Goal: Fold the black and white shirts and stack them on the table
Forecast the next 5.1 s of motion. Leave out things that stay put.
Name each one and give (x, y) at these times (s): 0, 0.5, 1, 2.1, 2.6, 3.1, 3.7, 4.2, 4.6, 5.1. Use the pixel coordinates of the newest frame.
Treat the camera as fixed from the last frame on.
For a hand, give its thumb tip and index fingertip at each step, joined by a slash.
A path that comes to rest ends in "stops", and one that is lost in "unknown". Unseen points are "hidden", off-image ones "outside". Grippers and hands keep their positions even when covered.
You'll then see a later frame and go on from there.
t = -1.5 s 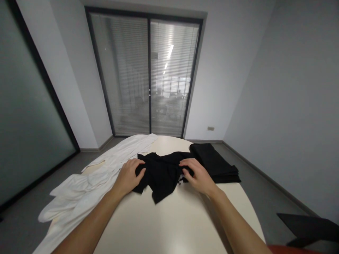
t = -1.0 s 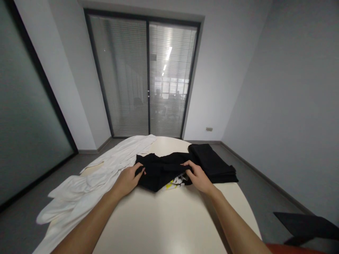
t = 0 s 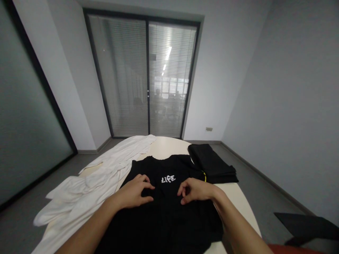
black T-shirt with white and yellow print: (163, 205) (163, 208) (163, 208) (158, 192) (157, 195) (159, 195) stops
left hand: (153, 200)/(155, 191) (141, 172)/(142, 165) (142, 169)/(143, 172) (141, 172)/(140, 165) (128, 173)/(129, 168) (136, 169)/(136, 167) (144, 179)/(143, 168) (146, 183)/(148, 170) (146, 178)/(147, 178) (144, 179)/(145, 180)
right hand: (183, 206)/(180, 198) (183, 173)/(183, 158) (184, 166)/(183, 160) (172, 189)/(170, 179) (205, 246)/(194, 230) (199, 204)/(206, 208) (195, 189)/(195, 178) (205, 202)/(208, 192) (206, 188)/(197, 182) (217, 226)/(190, 193)

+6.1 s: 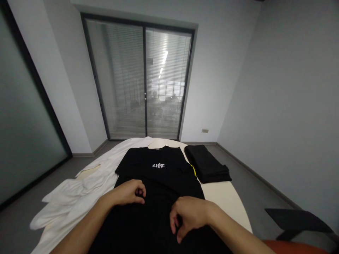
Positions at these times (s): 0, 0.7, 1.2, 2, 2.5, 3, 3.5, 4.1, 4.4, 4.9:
black T-shirt with white and yellow print: (158, 194) (155, 192) (155, 193) (156, 192) (154, 193) (154, 192) (154, 192) (154, 192) (152, 190) (154, 187)
left hand: (144, 202)/(144, 199) (135, 171)/(137, 169) (123, 162)/(123, 156) (116, 157)/(115, 152) (110, 154)/(107, 148) (131, 163)/(136, 153) (130, 168)/(134, 165) (128, 165)/(127, 162) (123, 164)/(125, 164) (127, 167)/(128, 158)
right hand: (180, 247)/(173, 236) (154, 226)/(148, 205) (145, 192)/(143, 178) outside/(104, 237) (129, 213)/(126, 191) (148, 182)/(149, 174) (162, 172)/(167, 164) (165, 163)/(168, 159) (174, 156)/(174, 153) (178, 156)/(179, 151)

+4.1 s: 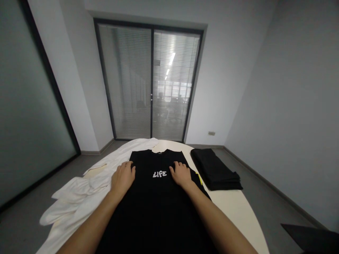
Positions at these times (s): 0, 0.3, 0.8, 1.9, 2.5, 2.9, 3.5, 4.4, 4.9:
left hand: (133, 167)/(133, 164) (128, 166)/(130, 166) (133, 168)/(134, 159) (138, 156)/(139, 154) (147, 169)/(145, 161) (147, 172)/(145, 166) (146, 172)/(143, 166) (135, 171)/(137, 159) (134, 172)/(130, 167)
right hand: (170, 167)/(174, 163) (180, 159)/(180, 156) (184, 159)/(185, 154) (139, 232)/(133, 206) outside/(115, 242) (154, 192)/(154, 192) (175, 166)/(181, 160) (167, 173)/(167, 165) (166, 176)/(165, 167)

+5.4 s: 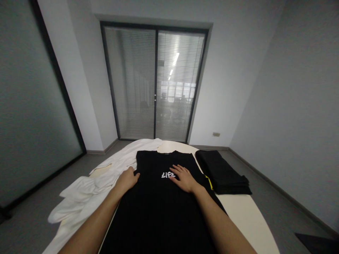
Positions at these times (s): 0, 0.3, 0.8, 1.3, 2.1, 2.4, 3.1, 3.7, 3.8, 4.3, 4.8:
black T-shirt with white and yellow print: (166, 198) (167, 198) (169, 196) (173, 195) (174, 191) (174, 188) (174, 186) (174, 193) (174, 194) (174, 193) (174, 197)
left hand: (138, 173)/(134, 173) (142, 177)/(139, 172) (145, 185)/(143, 181) (150, 196)/(151, 189) (147, 177)/(147, 173) (147, 177)/(149, 173) (148, 177)/(150, 174) (153, 181)/(150, 172) (153, 180)/(150, 172) (152, 176)/(151, 169) (146, 178)/(151, 172)
right hand: (171, 178)/(170, 169) (164, 172)/(162, 169) (147, 169)/(145, 157) (151, 167)/(154, 155) (154, 158)/(154, 153) (152, 153)/(153, 149) (154, 151)/(155, 151) (165, 165)/(171, 161) (165, 169)/(171, 163) unknown

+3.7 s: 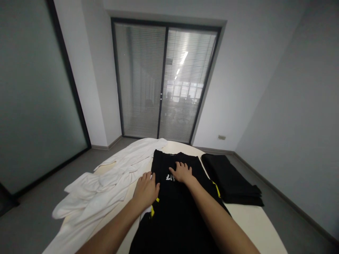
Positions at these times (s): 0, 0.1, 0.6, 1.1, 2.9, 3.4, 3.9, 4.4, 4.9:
black T-shirt with white and yellow print: (179, 198) (179, 199) (179, 197) (179, 203) (181, 205) (182, 206) (184, 208) (182, 207) (181, 202)
left hand: (157, 183)/(155, 174) (157, 182)/(155, 173) (157, 179)/(156, 170) (151, 179)/(156, 174) (163, 182)/(160, 184) (165, 184)/(170, 178) (168, 188)/(170, 177) (166, 190)/(163, 176) (166, 189)/(163, 174)

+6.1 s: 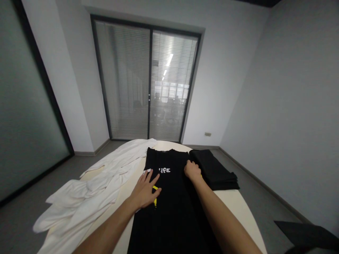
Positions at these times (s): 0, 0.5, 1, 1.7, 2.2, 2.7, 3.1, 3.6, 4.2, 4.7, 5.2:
left hand: (161, 189)/(159, 174) (161, 188)/(159, 175) (161, 189)/(159, 175) (160, 189)/(159, 175) (163, 191)/(157, 178) (161, 191)/(157, 177) (163, 193)/(161, 179) (163, 193)/(169, 180) (168, 195)/(174, 185) (166, 195)/(173, 186) (164, 192)/(170, 188)
right hand: (188, 167)/(187, 165) (190, 167)/(185, 161) (180, 165)/(176, 154) (166, 168)/(164, 160) (170, 183)/(173, 174) (174, 184)/(177, 184) (176, 201)/(186, 206) (191, 227)/(189, 212) (194, 213)/(200, 214) (189, 214)/(178, 212) (181, 216)/(174, 213)

